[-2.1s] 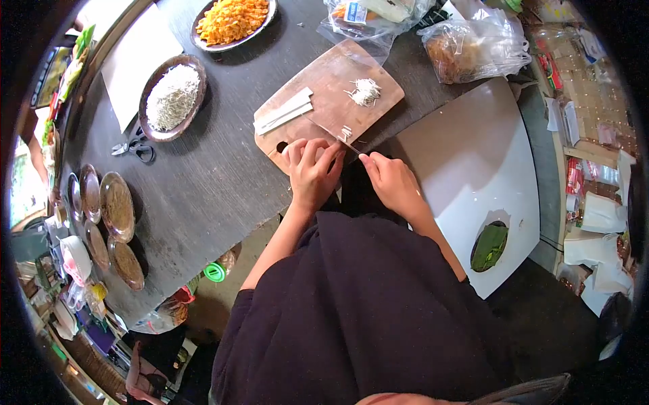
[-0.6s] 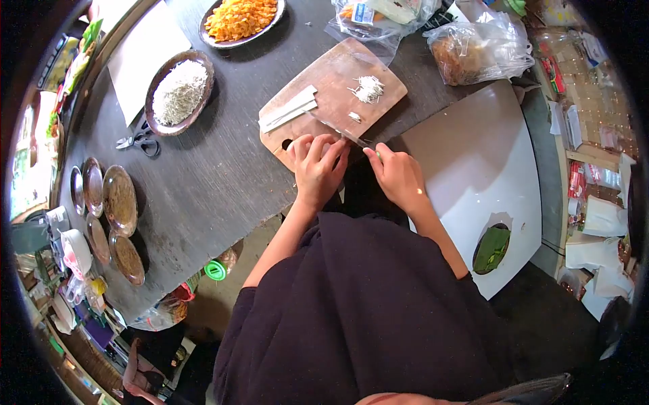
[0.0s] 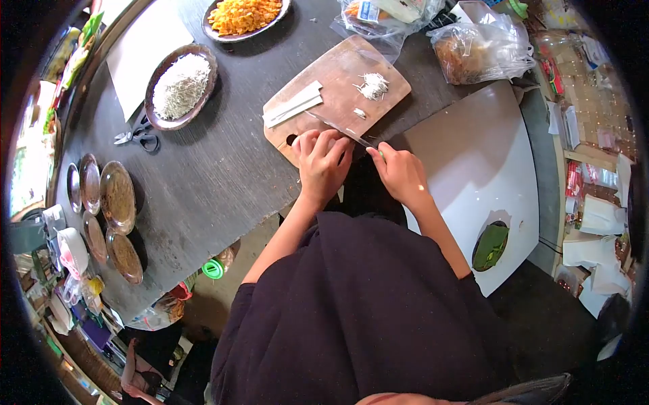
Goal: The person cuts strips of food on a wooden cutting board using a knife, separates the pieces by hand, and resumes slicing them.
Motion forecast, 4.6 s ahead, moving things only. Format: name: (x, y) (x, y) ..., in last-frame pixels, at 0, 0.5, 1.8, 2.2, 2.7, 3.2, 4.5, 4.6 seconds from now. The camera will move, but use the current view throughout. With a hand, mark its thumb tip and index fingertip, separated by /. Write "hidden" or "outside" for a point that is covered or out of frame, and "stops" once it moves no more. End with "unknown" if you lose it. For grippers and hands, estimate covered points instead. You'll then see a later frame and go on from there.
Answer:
green-handled kitchen knife: (357, 140) (359, 140) (356, 139) (359, 141) (357, 137) (355, 138) (393, 100) (393, 99)
left hand: (349, 145)/(346, 141) (349, 145)/(347, 140) (349, 145)/(346, 140) (349, 145)/(345, 141) (348, 145)/(345, 140) (349, 145)/(346, 140) (298, 113)/(285, 98) (298, 107)/(288, 94)
right hand: (369, 146)/(385, 158) (372, 146)/(387, 159) (371, 146)/(386, 156) (373, 148)/(387, 157) (372, 144)/(386, 155) (369, 144)/(384, 154) (406, 110)/(419, 118) (407, 111)/(419, 111)

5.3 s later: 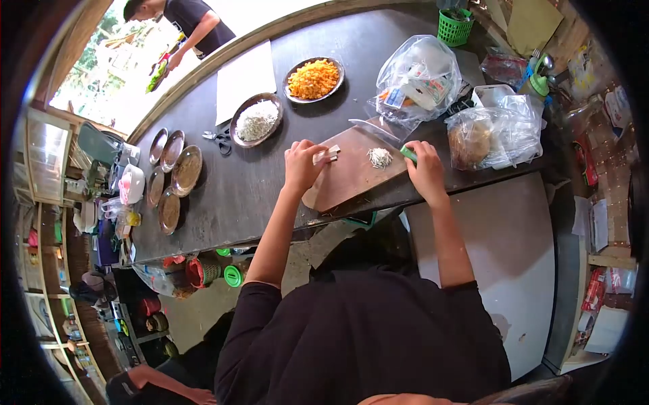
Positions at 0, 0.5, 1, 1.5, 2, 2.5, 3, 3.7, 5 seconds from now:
narrow pale food strip: (324, 158) (323, 158) (349, 188) (360, 184) (367, 191) (370, 195) (369, 205) (305, 235) (257, 268)
left hand: (328, 156)/(325, 147) (328, 154)/(325, 150) (344, 177)/(344, 176) (357, 190)/(357, 182) (360, 187)/(364, 181) (362, 193)/(364, 188) (361, 208)/(361, 200) (268, 223)/(273, 220) (256, 271)/(243, 246)
right hand: (407, 155)/(409, 145) (391, 150)/(396, 137) (360, 176)/(365, 173) (367, 184)/(371, 173) (372, 194)/(378, 188) (376, 190)/(380, 186) (371, 205)/(376, 200) (327, 246)/(328, 235) (280, 280)/(276, 275)

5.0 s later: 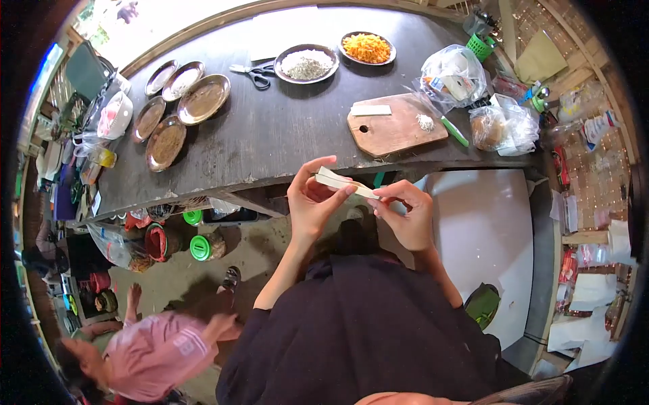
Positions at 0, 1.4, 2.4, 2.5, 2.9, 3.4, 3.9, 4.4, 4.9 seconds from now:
green-handled kitchen knife: (439, 114) (439, 114) (439, 114) (439, 114) (439, 114) (444, 114) (412, 132) (407, 134) (415, 134)
narrow pale food strip: (347, 184) (399, 124) (391, 131) (392, 131) hidden hidden hidden (392, 131) (391, 131)
left hand: (351, 184)/(335, 156) (382, 121)/(380, 119) (387, 149)/(395, 132) (388, 148)/(397, 131) (395, 151)/(400, 127) (397, 146)/(401, 127) (394, 143)/(400, 129) (393, 140)/(399, 128) (398, 136)/(397, 123)
right hand: (372, 199)/(376, 190) (414, 125)/(416, 123) (401, 128)/(402, 117) (403, 130)/(402, 122) (428, 124)/(428, 113) (449, 122)/(449, 109) (421, 149)/(418, 128) (415, 151)/(412, 130) (425, 155)/(424, 132)

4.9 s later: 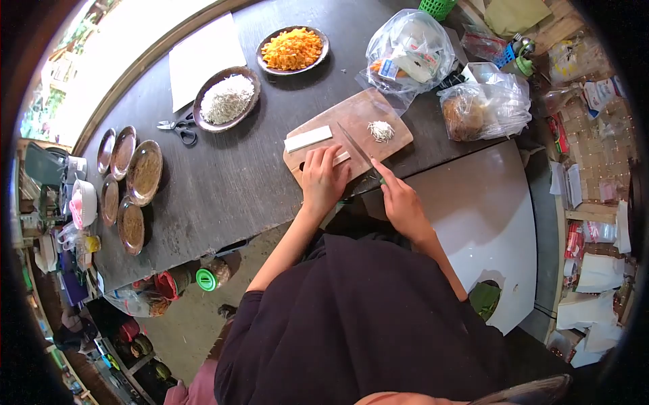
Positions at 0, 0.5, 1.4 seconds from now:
narrow pale food strip: (336, 161) (335, 161) (350, 166)
left hand: (346, 164)/(342, 149) (345, 157)/(340, 153) (358, 164)/(354, 161)

